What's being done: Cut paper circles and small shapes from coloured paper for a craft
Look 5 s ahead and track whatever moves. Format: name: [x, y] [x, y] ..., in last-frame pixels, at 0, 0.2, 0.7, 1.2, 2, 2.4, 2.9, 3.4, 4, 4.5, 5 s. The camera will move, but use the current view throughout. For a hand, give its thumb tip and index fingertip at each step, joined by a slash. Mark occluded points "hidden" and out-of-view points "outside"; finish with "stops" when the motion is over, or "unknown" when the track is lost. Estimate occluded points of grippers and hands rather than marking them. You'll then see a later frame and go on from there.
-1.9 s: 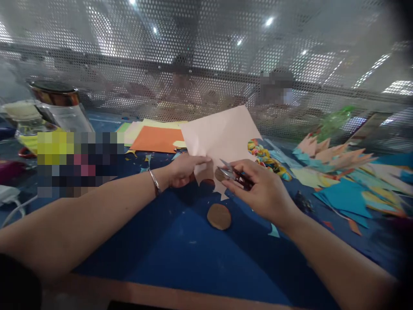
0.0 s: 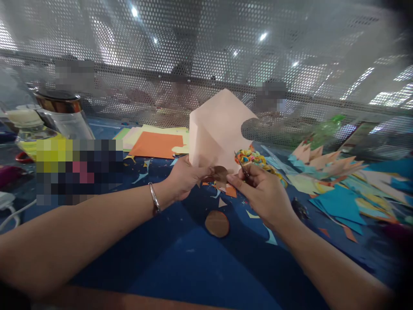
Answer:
pale pink paper sheet: [219, 133] [219, 134] [209, 143] [211, 120] [204, 131] [184, 127] [191, 129] [193, 129] [202, 117] [213, 113] [227, 112]
small dark-handled snips: [247, 175] [247, 174] [254, 164] [250, 167] [250, 167] [235, 170] [232, 174] [233, 173] [233, 175] [231, 174] [230, 177]
small brown cardboard disc: [220, 174] [221, 173] [227, 168] [222, 170] [220, 170] [208, 159] [217, 164] [219, 165] [218, 166] [214, 165] [211, 163]
left hand: [243, 172]/[237, 164] [243, 171]/[237, 164] [241, 160]/[240, 162] [249, 171]/[241, 169] [247, 170]/[240, 169] [234, 159]/[228, 156] [243, 164]/[235, 161] [247, 165]/[238, 162] [244, 164]/[238, 158] [240, 164]/[237, 159] [238, 162]/[237, 163]
right hand: [249, 177]/[262, 184] [249, 177]/[262, 182] [253, 174]/[271, 179] [251, 175]/[269, 183] [252, 174]/[265, 181] [257, 168]/[255, 186] [253, 169]/[253, 189] [254, 169]/[255, 188] [252, 170]/[258, 188] [253, 171]/[256, 190] [250, 173]/[253, 191]

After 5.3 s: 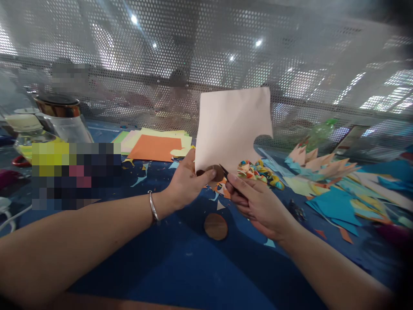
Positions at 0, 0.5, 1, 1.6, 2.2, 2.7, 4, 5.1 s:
pale pink paper sheet: [231, 127] [237, 135] [243, 134] [237, 135] [254, 139] [245, 145] [248, 153] [245, 155]
left hand: [242, 173]/[240, 161] [245, 174]/[234, 157] [244, 175]/[229, 155] [246, 173]/[228, 159] [244, 172]/[228, 157] [245, 174]/[228, 156] [244, 181]/[233, 159] [241, 180]/[235, 159]

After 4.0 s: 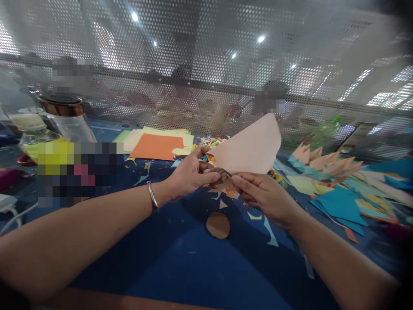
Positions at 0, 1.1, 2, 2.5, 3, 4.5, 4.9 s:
pale pink paper sheet: [250, 151] [247, 154] [244, 154] [233, 171] [223, 175] stops
small dark-handled snips: [232, 177] [233, 176] [233, 177] [241, 176] [246, 174] [234, 177] [235, 177]
left hand: [247, 179]/[235, 157] [244, 178]/[237, 157] [245, 183]/[239, 160] [252, 191]/[244, 159] [257, 183]/[243, 185] [250, 181]/[243, 184] [249, 179]/[246, 185]
right hand: [252, 178]/[252, 192] [253, 179]/[262, 194] [252, 182]/[255, 197] [249, 184]/[256, 187] [252, 183]/[257, 186] [255, 177]/[263, 197] [257, 177]/[264, 196]

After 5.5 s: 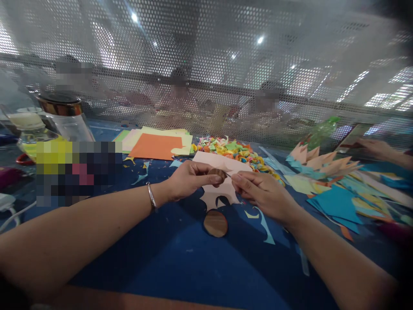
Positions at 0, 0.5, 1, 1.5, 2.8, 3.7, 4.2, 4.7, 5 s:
small dark-handled snips: [232, 177] [232, 178] [231, 179] [230, 180] [230, 179] [227, 184] [230, 177] stops
small brown cardboard disc: [217, 177] [217, 177] [216, 179] [216, 180] [215, 182] [214, 186] [210, 199] [215, 179] [217, 180]
left hand: [247, 182]/[240, 188] [247, 183]/[238, 189] [247, 187]/[242, 191] [245, 191]/[244, 192] [243, 191]/[248, 190] [240, 196]/[242, 199] [237, 210]/[239, 197] [242, 190]/[237, 182] [247, 190]/[241, 187]
right hand: [254, 178]/[262, 195] [254, 179]/[264, 196] [252, 181]/[262, 197] [251, 182]/[262, 198] [252, 182]/[261, 198] [249, 186]/[264, 202] [252, 181]/[262, 195] stops

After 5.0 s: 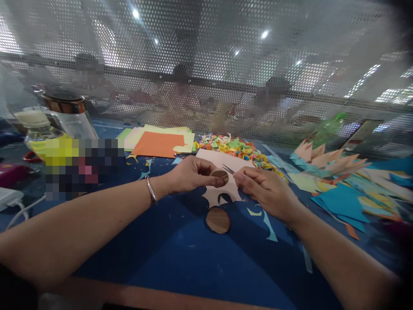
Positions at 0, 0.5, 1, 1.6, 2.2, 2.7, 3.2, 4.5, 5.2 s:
pale pink paper sheet: [223, 171] [223, 171] [223, 171] [223, 171] [223, 171] [223, 171] [219, 175] [166, 139] [160, 137]
small dark-handled snips: [233, 172] [230, 177] [234, 171] [233, 171] [233, 173] [234, 173] [233, 172] [228, 186] [220, 173]
small brown cardboard disc: [219, 177] [220, 183] [219, 183] [204, 193] [184, 210] stops
large brown cardboard disc: [218, 220] [218, 220] [218, 220] [218, 220] [218, 220] [202, 225] stops
left hand: [249, 187]/[243, 184] [250, 192]/[244, 191] [248, 192]/[241, 188] [239, 207]/[225, 189] [220, 218]/[225, 198] [215, 228]/[226, 212] [221, 177]/[214, 169] [192, 149]/[182, 134] [190, 146]/[188, 138]
right hand: [255, 176]/[261, 191] [251, 181]/[260, 196] [256, 175]/[263, 191] [252, 176]/[259, 189] [250, 178]/[259, 188] [250, 178]/[259, 188] [251, 177]/[262, 187] [242, 191]/[254, 198] [236, 176]/[238, 174]

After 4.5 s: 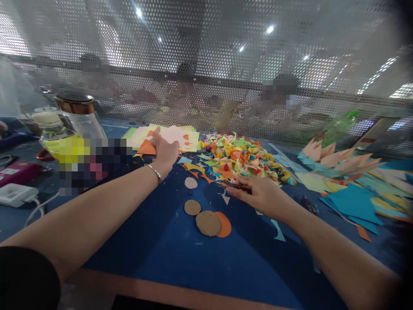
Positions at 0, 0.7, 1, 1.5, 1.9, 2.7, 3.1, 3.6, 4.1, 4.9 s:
small dark-handled snips: [234, 184] [226, 171] [206, 159] [202, 150] [204, 152] [210, 153] [220, 156] [210, 154] [216, 161] [240, 173]
left hand: [198, 147]/[188, 133] [195, 144]/[194, 137] [197, 144]/[197, 138] [197, 145]/[196, 138] [196, 145]/[196, 138] [197, 144]/[196, 138] [198, 145]/[197, 139] [198, 146]/[197, 139] [200, 146]/[199, 139] [203, 149]/[204, 142]
right hand: [248, 189]/[260, 196] [243, 175]/[244, 172] [225, 162]/[229, 159] [220, 151]/[223, 151] [225, 151]/[225, 151] [228, 153]/[229, 153] [238, 155]/[239, 156] [229, 157]/[229, 157] [237, 158]/[239, 159] [259, 170]/[262, 171]

